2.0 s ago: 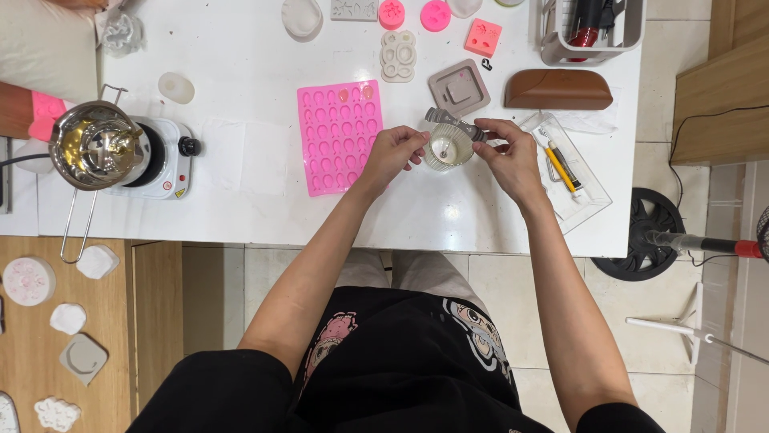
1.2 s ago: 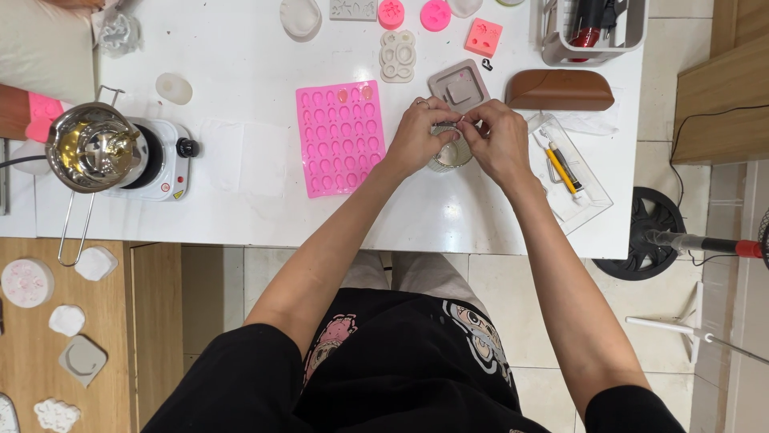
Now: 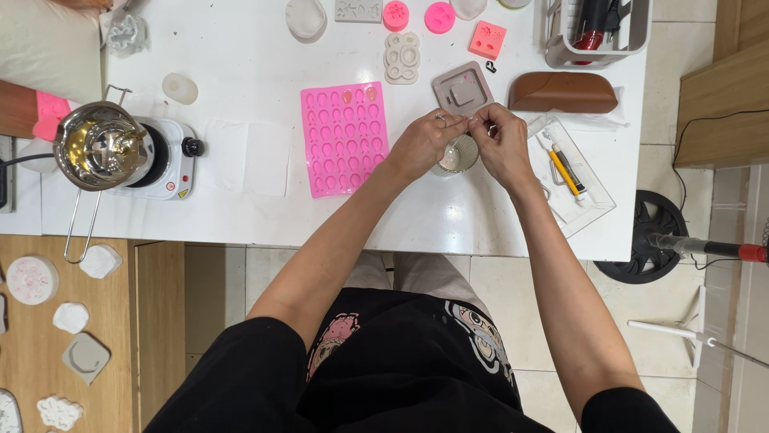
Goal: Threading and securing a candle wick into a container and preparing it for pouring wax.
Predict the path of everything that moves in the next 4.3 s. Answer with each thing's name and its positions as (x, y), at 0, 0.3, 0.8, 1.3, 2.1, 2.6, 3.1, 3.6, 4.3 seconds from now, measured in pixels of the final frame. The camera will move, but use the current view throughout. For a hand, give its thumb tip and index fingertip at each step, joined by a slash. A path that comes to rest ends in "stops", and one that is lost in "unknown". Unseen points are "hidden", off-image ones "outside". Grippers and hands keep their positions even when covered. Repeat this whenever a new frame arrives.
metal wick centering bar: (472, 131) (475, 133) (474, 141) (469, 140) (471, 149) (462, 146) (460, 148) stops
left hand: (456, 128)/(469, 126) (458, 131)/(468, 129) (457, 151)/(465, 132) (444, 139)/(447, 119) (444, 132)/(441, 126) (436, 138)/(433, 136) (436, 135)/(428, 138) (433, 136)/(429, 140) (430, 132)/(427, 140)
right hand: (473, 126)/(472, 130) (476, 140)/(483, 122) (476, 146)/(479, 134) (474, 145)/(478, 131) (487, 138)/(490, 139) (481, 144)/(485, 131) (479, 144)/(485, 134) (474, 159)/(478, 133) (479, 148)/(484, 125)

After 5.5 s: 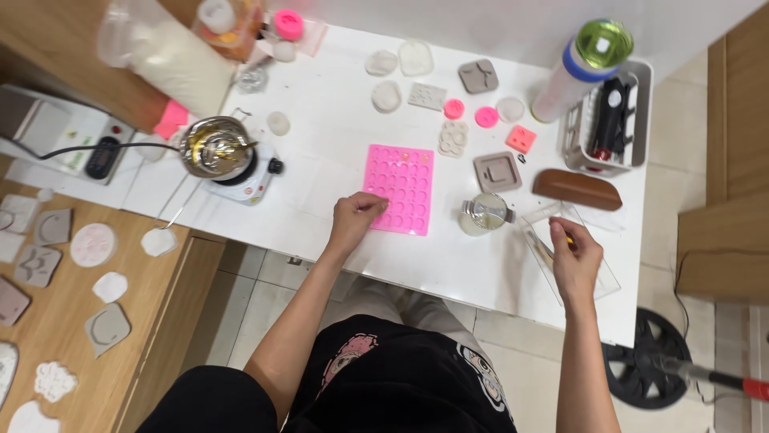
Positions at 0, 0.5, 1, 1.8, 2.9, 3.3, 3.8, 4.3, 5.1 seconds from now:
metal wick centering bar: (488, 213) (488, 213) (488, 213) (488, 213) (532, 216) (538, 207) stops
steel melting pot with wire handle: (216, 148) (216, 148) (265, 128) (340, 133) (428, 168) (426, 171) (427, 173) (438, 172) (440, 167)
ribbed glass jar: (483, 214) (483, 214) (483, 214) (483, 214) (516, 220) (522, 213) (520, 214) (531, 210) (531, 210)
left hand: (386, 209)/(387, 204) (274, 222)/(259, 195) (227, 147)/(248, 181) (303, 163)/(320, 187) (385, 196)/(398, 222) (384, 199)/(396, 225) (387, 200)/(398, 226) (399, 198)/(408, 225) (404, 194)/(412, 219)
right hand: (554, 229)/(552, 221) (531, 214)/(532, 205) (462, 210)/(460, 201) (460, 205)/(462, 189) (520, 243)/(541, 180) (506, 232)/(557, 179) (515, 234)/(550, 181) (534, 218)/(539, 209) (517, 235)/(540, 226)

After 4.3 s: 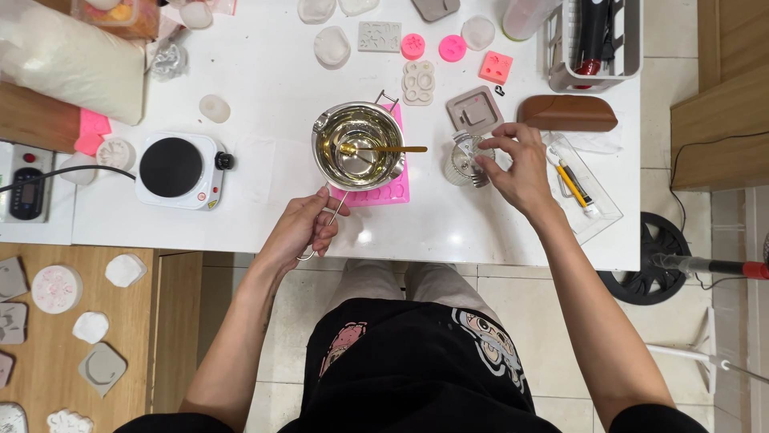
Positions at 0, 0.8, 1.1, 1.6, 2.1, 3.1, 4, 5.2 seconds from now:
metal wick centering bar: (470, 160) (471, 151) (472, 150) (473, 151) (473, 155) (473, 155) (478, 152) (523, 140)
white candle wick with metal tab: (466, 161) (468, 155) (469, 155) (469, 154) (470, 156) (470, 156) hidden (514, 148)
steel melting pot with wire handle: (358, 146) (360, 138) (360, 139) (359, 142) (359, 143) (272, 131) stops
left hand: (324, 187)/(345, 210) (329, 179)/(349, 202) (329, 179)/(349, 202) (329, 181)/(350, 204) (331, 183)/(351, 204) (265, 170)/(291, 182) (289, 196)/(279, 188) (490, 164)/(497, 158)
right hand: (478, 161)/(480, 150) (467, 182)/(488, 167) (466, 177)/(485, 167) (466, 177)/(487, 163) (492, 163)/(501, 152) (513, 172)/(516, 169) (474, 167)/(490, 160) (522, 153)/(530, 156)

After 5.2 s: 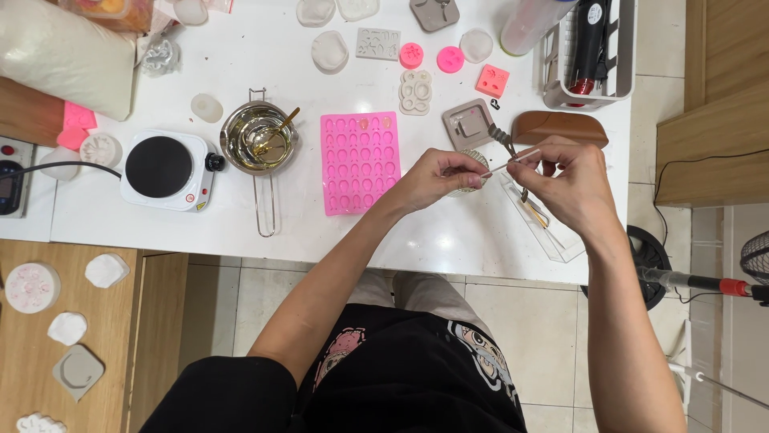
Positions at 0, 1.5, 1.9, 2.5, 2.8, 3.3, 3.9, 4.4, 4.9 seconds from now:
metal wick centering bar: (514, 160) (519, 155) (516, 154) (478, 163) (473, 162) (471, 160) (513, 140) (520, 145) (511, 145)
white candle wick with metal tab: (505, 166) (509, 164) (506, 161) (470, 170) (465, 169) (464, 169) (502, 151) (506, 155) (498, 158)
left hand: (481, 180)/(488, 174) (487, 178)/(489, 169) (477, 166)/(477, 142) (424, 165)/(423, 151) (426, 166)/(426, 153) (433, 169)/(434, 157) (478, 170)/(482, 157) (472, 161)/(481, 158) (464, 159)/(472, 138)
right hand: (513, 171)/(520, 174) (518, 168)/(523, 170) (514, 166)/(521, 165) (475, 173)/(482, 170) (471, 172)/(478, 168) (467, 170)/(475, 167) (511, 155)/(518, 149) (518, 159)/(522, 155) (509, 160)/(517, 155)

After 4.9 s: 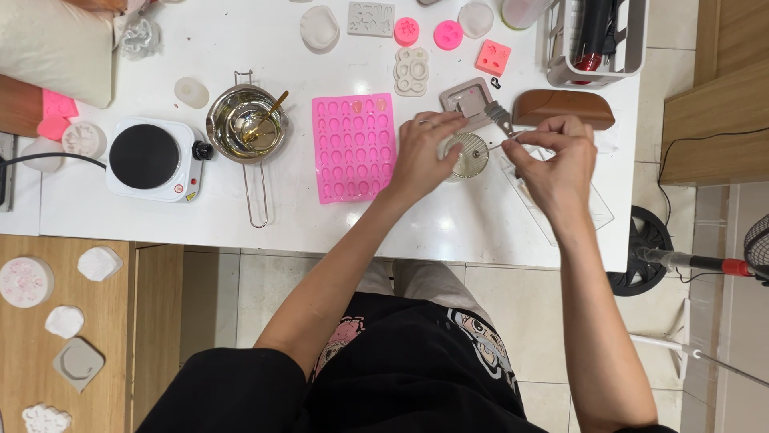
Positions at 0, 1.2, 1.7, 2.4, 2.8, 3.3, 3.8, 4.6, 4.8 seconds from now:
metal wick centering bar: (511, 132) (465, 147) (459, 151) (461, 154) (459, 152) (491, 130) (544, 128) (528, 183) (521, 184)
white candle wick with metal tab: (496, 146) (459, 155) (455, 155) (458, 156) (457, 154) (479, 140) (525, 150) (503, 215) (493, 214)
left hand: (461, 146)/(469, 123) (418, 146)/(426, 136) (425, 145)/(430, 135) (437, 138)/(436, 127) (437, 139)/(436, 131) (469, 121)/(467, 100) (535, 140)/(536, 156) (522, 195)/(523, 192) (515, 197)/(518, 188)
right hand: (508, 147)/(517, 141) (460, 156)/(468, 150) (462, 159)/(472, 144) (472, 179)/(484, 154) (472, 178)/(481, 156) (495, 165)/(507, 150) (563, 180)/(554, 153) (545, 209)/(540, 174) (535, 209)/(530, 182)

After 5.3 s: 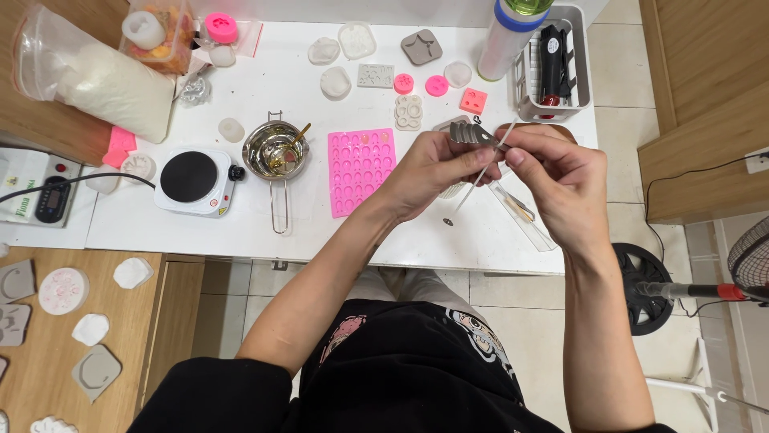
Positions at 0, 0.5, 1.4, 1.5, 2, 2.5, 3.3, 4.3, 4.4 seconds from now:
metal wick centering bar: (494, 143) (492, 147) (487, 143) (488, 142) (487, 146) (487, 147) (459, 162) (451, 161) (449, 161)
white candle wick with metal tab: (482, 173) (476, 171) (483, 168) (484, 167) (483, 159) (482, 164) (452, 172) stops
left hand: (491, 153)/(497, 155) (491, 158)/(494, 157) (480, 167)/(478, 155) (481, 174)/(478, 161) (482, 168)/(481, 162) (475, 169)/(470, 147) (436, 178)/(436, 165) (438, 166)/(439, 141) (445, 170)/(449, 144)
right hand: (510, 152)/(503, 137) (500, 158)/(495, 149) (495, 158)/(498, 142) (496, 159)/(501, 143) (487, 166)/(496, 151) (488, 159)/(494, 146) (462, 171)/(465, 165) (458, 171)/(459, 163) (458, 170)/(458, 162)

